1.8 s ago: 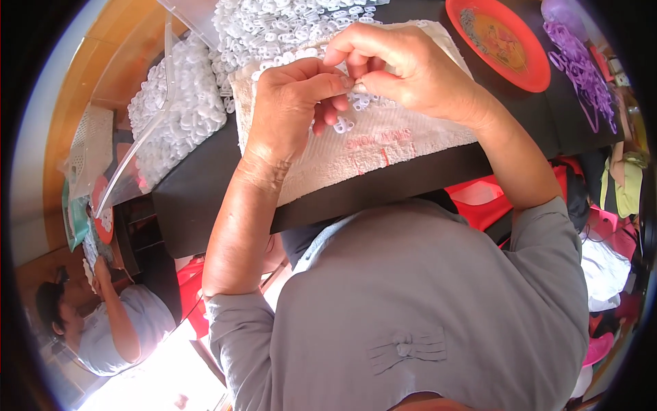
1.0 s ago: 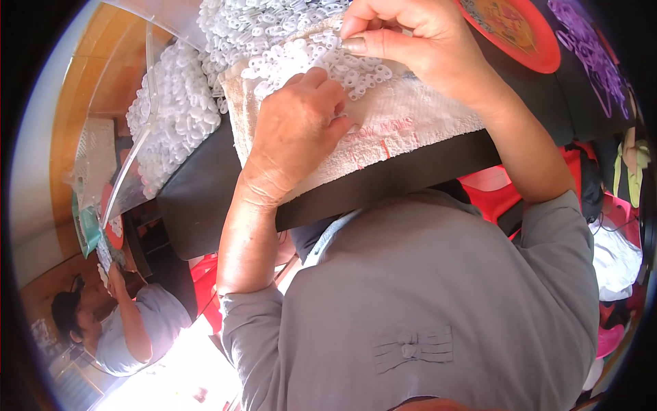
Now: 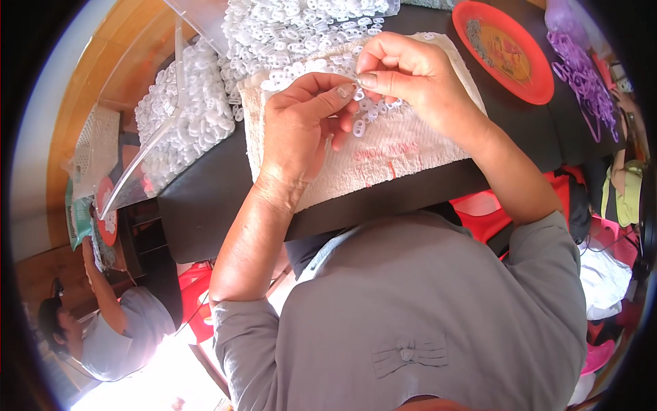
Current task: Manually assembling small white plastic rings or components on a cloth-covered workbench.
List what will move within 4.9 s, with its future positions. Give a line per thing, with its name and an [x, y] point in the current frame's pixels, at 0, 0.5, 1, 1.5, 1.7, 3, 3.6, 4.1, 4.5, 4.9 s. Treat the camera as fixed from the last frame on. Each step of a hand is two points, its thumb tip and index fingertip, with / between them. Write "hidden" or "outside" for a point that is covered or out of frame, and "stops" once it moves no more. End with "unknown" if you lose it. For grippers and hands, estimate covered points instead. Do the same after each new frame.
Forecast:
white plastic oval piece: [355, 82] [358, 86] [340, 75] [345, 76] [345, 76] [346, 83] hidden hidden hidden hidden
white plastic oval piece: [359, 127] [359, 127] [359, 127] [359, 127] [359, 127] [359, 127] [359, 127] [358, 129] [359, 130] [345, 60]
left hand: [346, 87]/[350, 87] [359, 99]/[349, 85] [339, 79]/[341, 79] [338, 79]/[344, 82] [340, 80]/[344, 82] [342, 82]/[345, 86] [334, 80]/[338, 85] [313, 70]/[317, 71] [319, 69]/[328, 71] [322, 69]/[327, 73]
right hand: [365, 79]/[366, 76] [368, 73]/[364, 70] [366, 72]/[362, 73] [368, 74]/[365, 71] [368, 75]/[366, 72] [367, 79]/[367, 75] [354, 83]/[349, 78] [378, 120]/[369, 115] [375, 125]/[367, 117] [353, 58]/[352, 56]

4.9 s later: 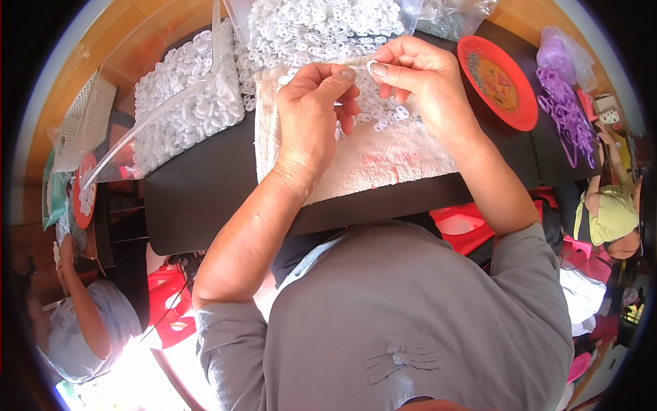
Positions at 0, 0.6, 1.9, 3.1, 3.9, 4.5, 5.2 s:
white plastic oval piece: hidden [359, 74] [312, 43] [380, 94] [311, 50] hidden hidden
white plastic oval piece: hidden hidden [343, 142] [381, 93] hidden hidden hidden
left hand: [348, 73]/[349, 78] [356, 78]/[356, 78] [305, 49]/[314, 62] [379, 114]/[380, 82] [320, 61]/[298, 42] [327, 91]/[329, 79] [364, 140]/[368, 136]
right hand: [377, 69]/[375, 67] [375, 71]/[368, 73] [350, 140]/[359, 138] [385, 87]/[388, 102] [394, 57]/[390, 75] [430, 67]/[434, 73] [431, 108]/[430, 103]

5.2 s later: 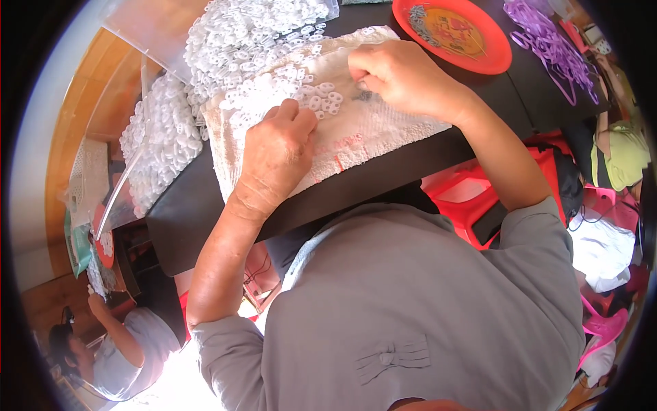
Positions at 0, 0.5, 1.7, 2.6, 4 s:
left hand: [308, 136]/[307, 132] [342, 99]/[350, 100] [326, 90]/[331, 99] [283, 74]/[297, 78] [286, 90]/[286, 90]
right hand: [369, 81]/[367, 76] [360, 85]/[360, 85] [344, 94]/[343, 92] [296, 72]/[298, 73] [288, 76]/[286, 72]

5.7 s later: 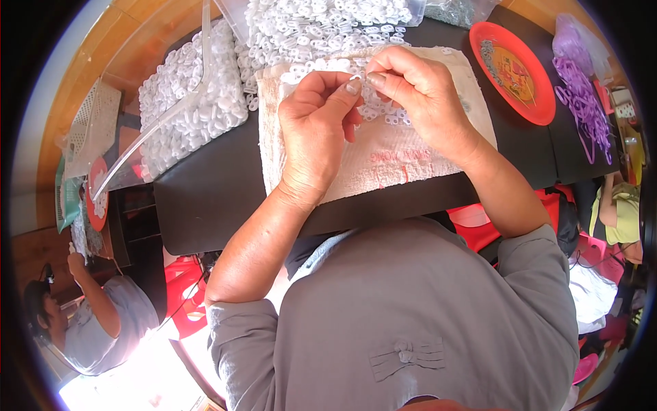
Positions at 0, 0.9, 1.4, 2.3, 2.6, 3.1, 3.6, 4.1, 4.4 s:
white plastic oval piece: [356, 79] [356, 89] [350, 81] [354, 88] [308, 67] [285, 62] hidden hidden hidden
white plastic oval piece: hidden hidden hidden hidden hidden hidden [371, 118] [375, 121] [373, 132]
left hand: [354, 83]/[355, 86] [355, 92]/[354, 96] [349, 84]/[350, 89] [351, 88]/[351, 95] [308, 67]/[309, 72] [283, 61]/[284, 64] [298, 63]/[302, 66] stops
right hand: [375, 77]/[374, 79] [368, 89]/[369, 92] [375, 75]/[372, 73] [365, 87]/[360, 93] [373, 67]/[367, 68] [358, 69]/[346, 68] [386, 113]/[377, 110] [385, 117]/[387, 113] [385, 128]/[385, 124]

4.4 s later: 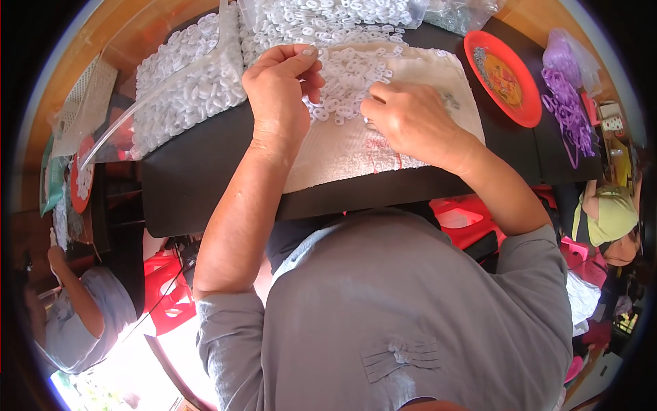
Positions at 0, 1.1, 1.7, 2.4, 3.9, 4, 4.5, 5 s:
white plastic oval piece: hidden hidden hidden [351, 64] [352, 67] [351, 67] [354, 65] [307, 39]
white plastic oval piece: [368, 121] [369, 57] [365, 58] [362, 60] [357, 63] [355, 63] [357, 60] hidden
left hand: [308, 50]/[311, 53] [337, 59]/[337, 62] [342, 63]/[342, 67] [345, 66]/[345, 69] [350, 68]/[348, 73] [348, 67]/[348, 73] [350, 66]/[350, 73] [307, 40]/[310, 52]
right hand: [380, 118]/[380, 114] [371, 64]/[370, 64] [370, 56]/[369, 61] [369, 61]/[365, 63] [362, 64]/[358, 71] [362, 62]/[357, 70] [362, 59]/[360, 70] [351, 128]/[352, 123]

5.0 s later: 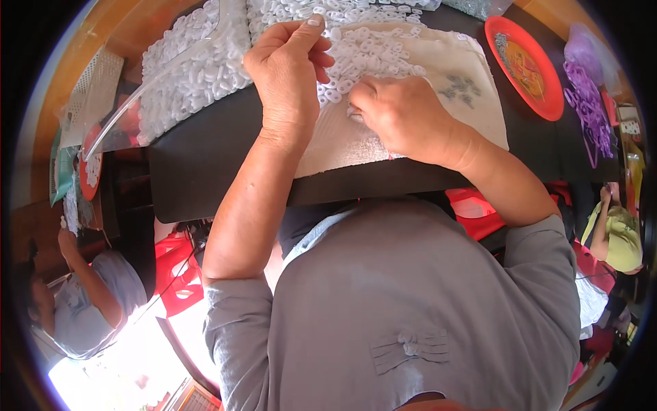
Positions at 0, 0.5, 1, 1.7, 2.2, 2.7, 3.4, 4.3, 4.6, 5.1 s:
white plastic oval piece: [316, 18] [322, 21] [327, 24] [394, 64] [330, 36] hidden hidden hidden hidden hidden
left hand: [316, 20]/[321, 32] [322, 20]/[332, 36] [328, 30]/[331, 31] [397, 84]/[387, 60] [333, 39]/[314, 19] [251, 17]/[246, 6] [389, 109]/[393, 105] [381, 54]/[386, 59] [372, 64]/[372, 68] [372, 106]/[367, 106]
right hand: [365, 111]/[366, 106] [375, 116]/[362, 112] [369, 103]/[375, 101] [399, 59]/[413, 74] [402, 32]/[402, 48] [448, 85]/[448, 84] [455, 75]/[459, 79] [406, 56]/[405, 50] [406, 47]/[410, 45] [394, 59]/[393, 58]

